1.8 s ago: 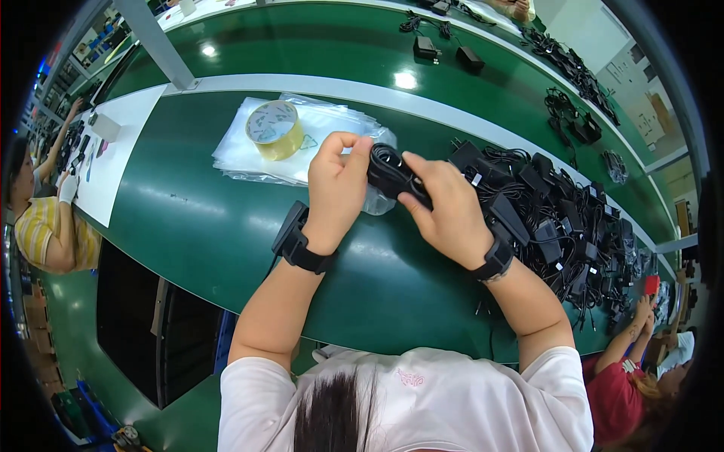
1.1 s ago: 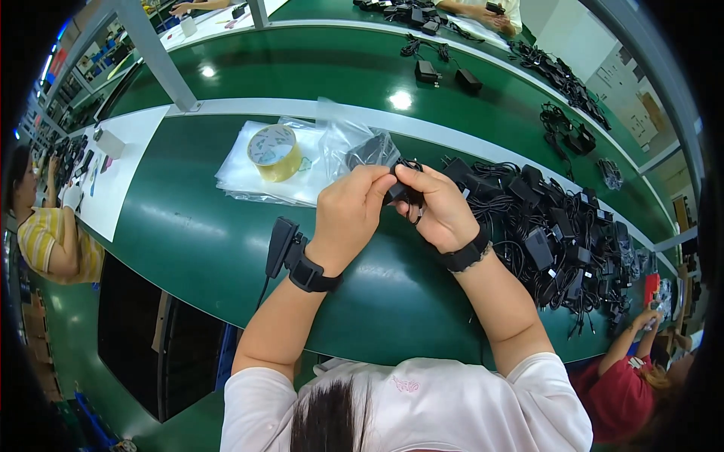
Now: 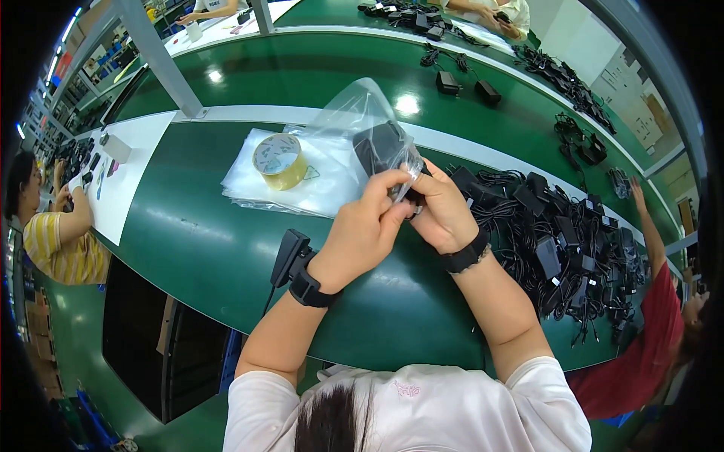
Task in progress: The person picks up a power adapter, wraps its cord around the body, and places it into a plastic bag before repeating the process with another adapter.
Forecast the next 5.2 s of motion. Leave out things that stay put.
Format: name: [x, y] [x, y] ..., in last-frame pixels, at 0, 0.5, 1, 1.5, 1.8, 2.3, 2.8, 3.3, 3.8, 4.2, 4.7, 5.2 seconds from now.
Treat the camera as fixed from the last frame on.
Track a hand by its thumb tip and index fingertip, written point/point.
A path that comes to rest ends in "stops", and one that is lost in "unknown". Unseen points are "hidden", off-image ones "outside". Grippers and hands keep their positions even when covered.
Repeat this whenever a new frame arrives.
black power adapter with cord: [385, 155] [351, 173] [357, 169] [358, 190] [349, 184] [351, 190] [336, 184] [336, 188] [305, 182] [323, 184] [345, 194] [362, 196]
clear plastic bag: [364, 130] [353, 153] [374, 178] [370, 195] [365, 191] [369, 195] [356, 180] [353, 184] [337, 168] [359, 166] [376, 168] [375, 184]
left hand: [405, 209]/[404, 180] [412, 211]/[412, 210] [340, 169]/[359, 156] [335, 164]/[346, 152] [356, 177]/[360, 166] [361, 189]/[364, 170] [340, 179]/[344, 159] [346, 178]/[351, 161] [308, 168]/[312, 154] [327, 179]/[332, 160] [363, 195]/[347, 159] [365, 183]/[359, 174]
right hand: [406, 166]/[398, 150] [367, 186]/[360, 152] [366, 193]/[378, 157] [370, 200]/[376, 166] [372, 197]/[373, 165] [378, 194]/[385, 159] [391, 187]/[378, 168] [383, 195]/[375, 166] [391, 183]/[390, 188] [445, 150]/[444, 122] [385, 174]/[360, 171] [387, 177]/[374, 175]

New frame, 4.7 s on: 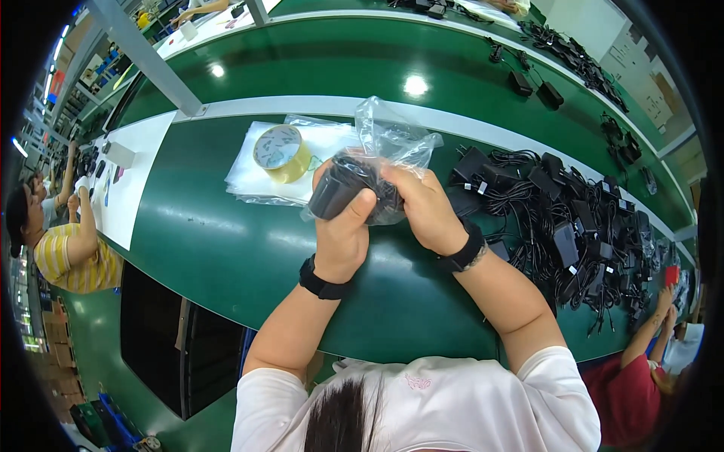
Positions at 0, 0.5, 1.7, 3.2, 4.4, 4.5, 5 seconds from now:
black power adapter with cord: [348, 188] [365, 189] [425, 68] hidden [536, 107] stops
clear plastic bag: [379, 158] [378, 175] [421, 68] hidden [536, 107] stops
black power adapter with cord: hidden hidden hidden [294, 144] [353, 174] [355, 180] [273, 167]
left hand: [365, 191]/[346, 152] [367, 177]/[361, 167] [313, 168]/[320, 178] [302, 124]/[292, 76] [356, 174]/[348, 134] [370, 180]/[357, 140] [313, 159]/[274, 139]
right hand: [388, 166]/[362, 164] [390, 169]/[376, 168] [433, 80]/[418, 64] [389, 130]/[385, 51] [396, 154]/[394, 197] [391, 165]/[396, 206] [376, 186]/[377, 187]

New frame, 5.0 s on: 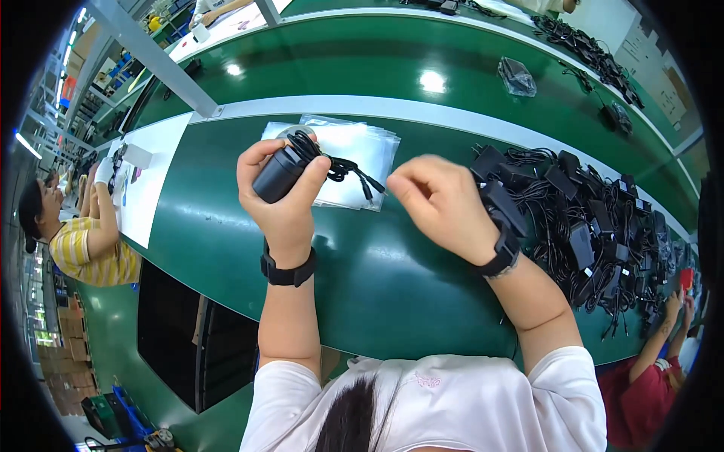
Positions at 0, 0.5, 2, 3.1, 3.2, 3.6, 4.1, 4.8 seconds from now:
black power adapter with cord: [285, 168] [351, 186] [461, 97] [436, 130] [474, 128] [447, 137] [419, 201] [370, 154]
clear plastic bag: hidden hidden [359, 162] [399, 171] [401, 185] [419, 190] [400, 188] [374, 142]
left hand: [326, 160]/[285, 140] [374, 190]/[352, 152] [354, 166]/[347, 171] [423, 196]/[389, 202] [417, 191]/[380, 197] [434, 201]/[400, 203] [391, 162]/[388, 169] [433, 198]/[426, 192]
right hand: [390, 186]/[392, 187] [395, 173]/[383, 167] [474, 118]/[468, 88] [451, 137]/[435, 135] [481, 138]/[465, 135] [462, 145]/[450, 138] [438, 218]/[438, 177] [392, 168]/[397, 122]

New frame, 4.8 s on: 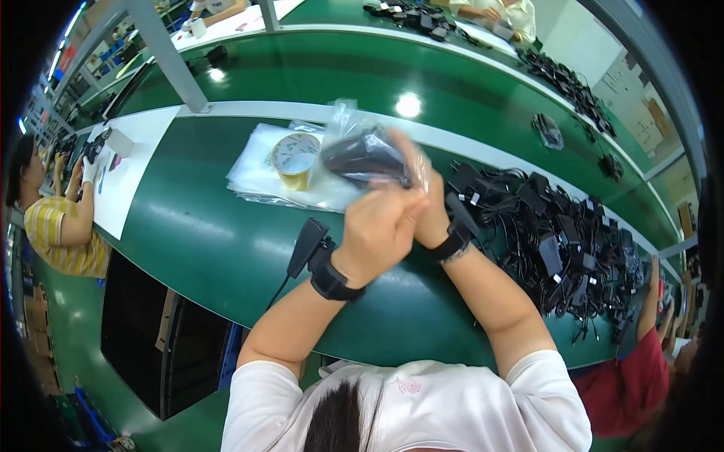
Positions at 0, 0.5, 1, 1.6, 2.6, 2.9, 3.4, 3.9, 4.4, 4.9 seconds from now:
black power adapter with cord: [364, 158] [386, 140] [367, 161] [370, 169] [353, 169] [369, 170] [369, 175] [384, 184] [358, 220] [362, 226]
clear plastic bag: [371, 147] [398, 143] [385, 173] [386, 177] [386, 149] [397, 145] [385, 153] [382, 165] [361, 200] [364, 202]
left hand: [420, 198]/[414, 193] [410, 197]/[397, 169] [363, 160]/[372, 150] [388, 180]/[386, 159] [363, 171]/[355, 144] [381, 177]/[367, 145] [388, 168]/[378, 154] [374, 174]/[367, 174] [362, 167]/[350, 171] [342, 156]/[339, 190]
right hand: [382, 172]/[391, 132] [393, 162]/[412, 110] [380, 185]/[396, 145] [395, 182]/[387, 150] [441, 138]/[437, 118] [415, 157]/[388, 147] [397, 172]/[378, 144] [392, 173]/[381, 172] [372, 178]/[361, 186] [371, 191]/[369, 204]

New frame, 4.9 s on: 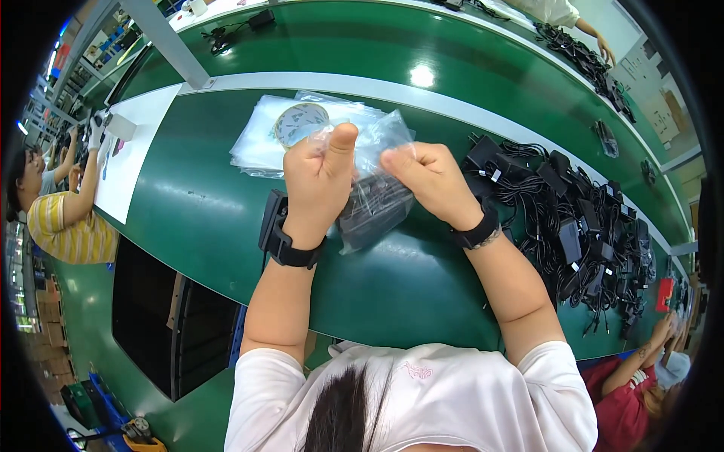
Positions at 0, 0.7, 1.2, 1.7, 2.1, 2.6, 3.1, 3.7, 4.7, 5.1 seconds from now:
black power adapter with cord: [373, 207] [384, 184] [391, 171] [386, 158] [381, 156] [399, 127] [491, 64] [551, 97] stops
clear plastic bag: [376, 179] [381, 147] [387, 151] [387, 141] [381, 149] [399, 125] [491, 64] [551, 97] stops
black power adapter with cord: hidden hidden hidden hidden hidden hidden hidden hidden [509, 244] [556, 227]
left hand: [351, 126]/[348, 163] [360, 127]/[372, 152] [360, 134]/[356, 165] [348, 119]/[367, 128] [355, 127]/[367, 121] [327, 123]/[314, 108] [310, 125]/[297, 105] [343, 130]/[339, 115] [402, 162]/[402, 150] [415, 164]/[417, 155]
right hand: [384, 164]/[382, 179] [397, 147]/[395, 138] [414, 126]/[389, 136] [409, 139]/[391, 143] [396, 158]/[391, 155] [412, 111]/[396, 98] [480, 75]/[490, 58] [505, 196]/[508, 182] [559, 277]/[553, 247] [631, 183]/[616, 191]

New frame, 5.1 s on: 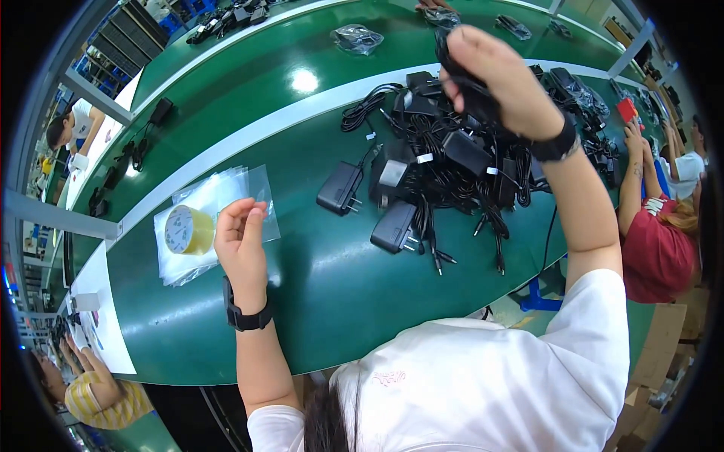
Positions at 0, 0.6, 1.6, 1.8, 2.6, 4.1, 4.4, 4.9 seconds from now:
black power adapter with cord: [393, 173] [188, 207] [226, 224] [227, 225] [225, 222] [218, 233] [228, 207] [243, 96]
left hand: [254, 209]/[252, 200] [165, 229]/[199, 172] [239, 219]/[193, 218] [243, 219]/[196, 220] [239, 217]/[184, 224] [233, 224]/[190, 223] [197, 230]/[187, 205] [195, 232]/[186, 231]
right hand: [452, 49]/[450, 71] [215, 154]/[241, 163] [242, 207]/[223, 181] [241, 212]/[219, 179] [247, 221]/[216, 193] [240, 262]/[219, 194] [239, 215]/[225, 168] [266, 81]/[248, 91]

